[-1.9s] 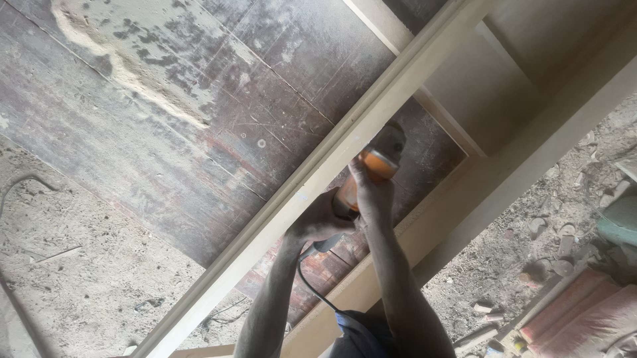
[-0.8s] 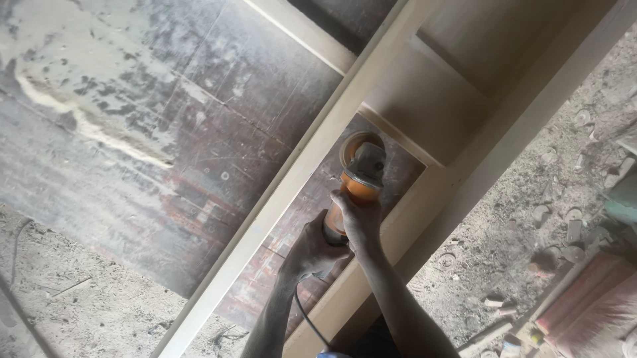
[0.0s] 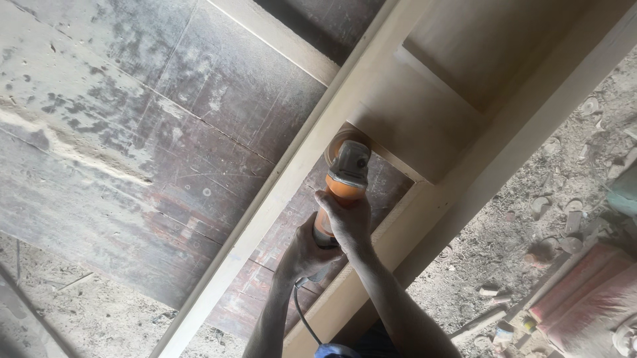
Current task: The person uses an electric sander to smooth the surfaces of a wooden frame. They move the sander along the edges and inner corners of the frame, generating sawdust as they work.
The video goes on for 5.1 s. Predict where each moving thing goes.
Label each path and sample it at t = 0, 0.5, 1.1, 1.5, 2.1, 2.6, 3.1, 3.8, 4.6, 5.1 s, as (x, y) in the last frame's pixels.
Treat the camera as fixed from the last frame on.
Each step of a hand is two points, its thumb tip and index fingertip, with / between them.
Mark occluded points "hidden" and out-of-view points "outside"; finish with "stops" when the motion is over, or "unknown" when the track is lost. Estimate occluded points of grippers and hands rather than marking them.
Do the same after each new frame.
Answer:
orange and silver electric disc sander: (344, 186) (362, 200) (350, 187) (344, 185) (348, 186) (361, 196) (376, 208) (380, 213) (386, 215) (383, 218)
left hand: (346, 252)/(336, 222) (353, 263)/(346, 232) (342, 256)/(336, 225) (342, 252)/(334, 221) (342, 254)/(339, 223) (349, 261)/(347, 232) (358, 272)/(357, 242) (357, 272)/(359, 242) (355, 274)/(356, 246) (352, 275)/(352, 247)
right hand: (318, 193)/(333, 182) (337, 203)/(350, 195) (323, 194)/(335, 186) (315, 190)/(331, 180) (320, 193)/(338, 181) (334, 200)/(347, 191) (351, 212)/(360, 206) (356, 214)/(366, 208) (367, 215)/(377, 209) (361, 217)/(368, 212)

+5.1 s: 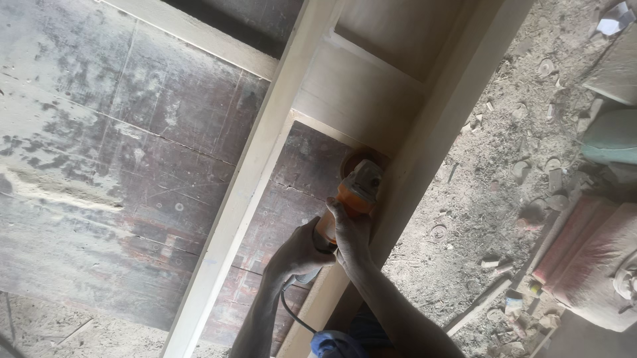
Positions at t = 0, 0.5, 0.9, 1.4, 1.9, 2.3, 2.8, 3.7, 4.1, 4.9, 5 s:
orange and silver electric disc sander: (353, 200) (344, 219) (353, 200) (338, 222) (269, 310) (281, 300) (391, 117) (367, 176) (373, 182) (363, 180) (362, 179)
left hand: (332, 260)/(329, 234) (323, 278)/(322, 251) (332, 260)/(329, 232) (318, 282)/(320, 251) (301, 354)/(274, 322) outside/(381, 340) (410, 287)/(410, 298) (419, 236)/(409, 239) (441, 183)/(391, 188) (419, 169)/(373, 188) (417, 165)/(373, 184)
right hand: (331, 201)/(340, 197) (320, 221)/(331, 214) (331, 201)/(343, 194) (313, 224)/(331, 217) (255, 335)/(256, 301) (295, 347)/(255, 289) (413, 151)/(373, 123) (390, 178)/(363, 171) (398, 176)/(369, 165) (385, 170)/(363, 160) (388, 172)/(363, 161)

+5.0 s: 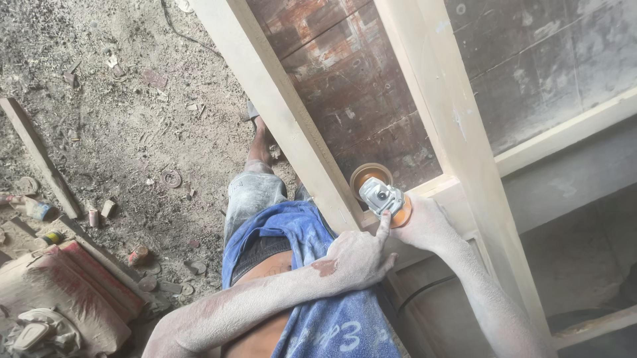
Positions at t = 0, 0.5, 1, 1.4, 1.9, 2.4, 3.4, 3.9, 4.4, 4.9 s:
orange and silver electric disc sander: (390, 205) (385, 207) (381, 196) (373, 180) (381, 197) (368, 171) (344, 121) (326, 94) (350, 135) (378, 158)
left hand: (392, 259)/(381, 211) (387, 255)/(377, 211) (383, 245)/(372, 200) (378, 231)/(363, 185) (385, 247)/(373, 202) (375, 222)/(360, 176) (353, 171)/(335, 126) (335, 145)/(316, 95) (358, 189)/(339, 144) (382, 251)/(370, 230)
right hand: (385, 229)/(398, 211) (381, 232)/(395, 212) (378, 219)/(395, 197) (369, 203)/(388, 185) (383, 219)/(395, 198) (364, 193)/(381, 173) (344, 146)/(357, 124) (326, 117)/(343, 100) (348, 159)/(366, 136) (379, 187)/(390, 163)

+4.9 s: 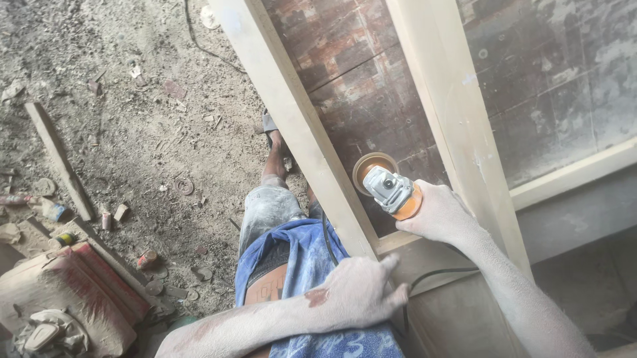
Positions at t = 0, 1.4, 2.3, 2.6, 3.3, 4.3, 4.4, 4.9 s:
orange and silver electric disc sander: (398, 196) (384, 198) (365, 160) (356, 144) (339, 105) (302, 30) (295, 21) (293, 16)
left hand: (403, 291)/(390, 266) (389, 235)/(366, 215) (385, 207)/(349, 178) (377, 190)/(341, 162) (359, 152)/(322, 127) (321, 77)/(287, 59) (316, 67)/(281, 49) (315, 66)/(280, 46)
right hand: (400, 224)/(410, 201) (378, 220)/(392, 198) (359, 185)/(376, 164) (351, 166)/(365, 147) (331, 126)/(350, 111) (290, 50)/(310, 40) (285, 41)/(307, 32) (279, 34)/(305, 22)

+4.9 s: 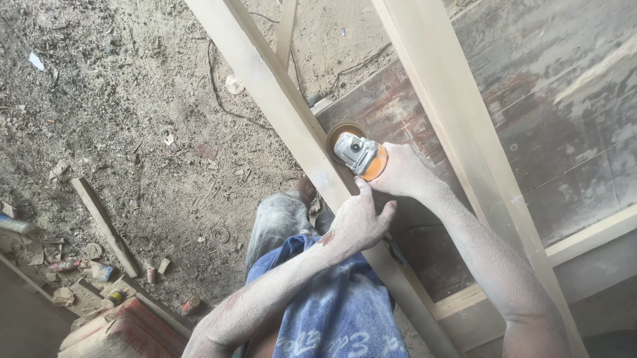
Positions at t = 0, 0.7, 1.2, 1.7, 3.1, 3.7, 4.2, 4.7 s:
orange and silver electric disc sander: (366, 160) (406, 226) (426, 259) (407, 225) (320, 90) (316, 82) (357, 149) (355, 140)
left hand: (392, 204)/(352, 177) (430, 274)/(391, 239) (450, 312)/(410, 272) (430, 274)/(391, 237) (345, 136)/(306, 112) (344, 126)/(301, 105) (387, 197)/(344, 167) (383, 191)/(338, 162)
right hand: (359, 180)/(374, 161) (402, 247)/(414, 227) (422, 280)/(437, 258) (401, 246)/(413, 226) (315, 108)/(334, 97) (311, 102)/(330, 91) (351, 166)/(363, 152) (349, 164)/(368, 147)

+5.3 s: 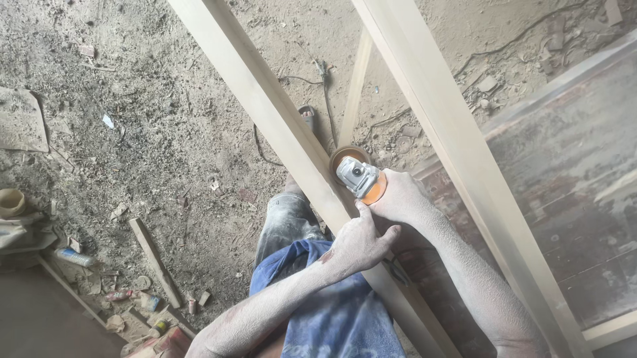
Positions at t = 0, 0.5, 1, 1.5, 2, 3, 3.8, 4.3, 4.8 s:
orange and silver electric disc sander: (365, 182) (346, 153) (326, 123) (300, 84) (282, 54) (321, 123) (311, 110) (275, 55) (324, 124)
left hand: (397, 229)/(353, 200) (376, 197)/(334, 177) (354, 162)/(315, 145) (328, 120)/(290, 108) (308, 85)/(278, 87) (351, 158)/(313, 144) (336, 152)/(299, 133) (300, 91)/(263, 80) (350, 164)/(314, 145)
right hand: (361, 205)/(379, 186) (340, 174)/(359, 158) (318, 146)/(346, 130) (292, 105)/(319, 90) (271, 74)/(297, 67) (312, 140)/(334, 130) (301, 129)/(329, 117) (265, 73)/(300, 66) (314, 141)/(336, 130)

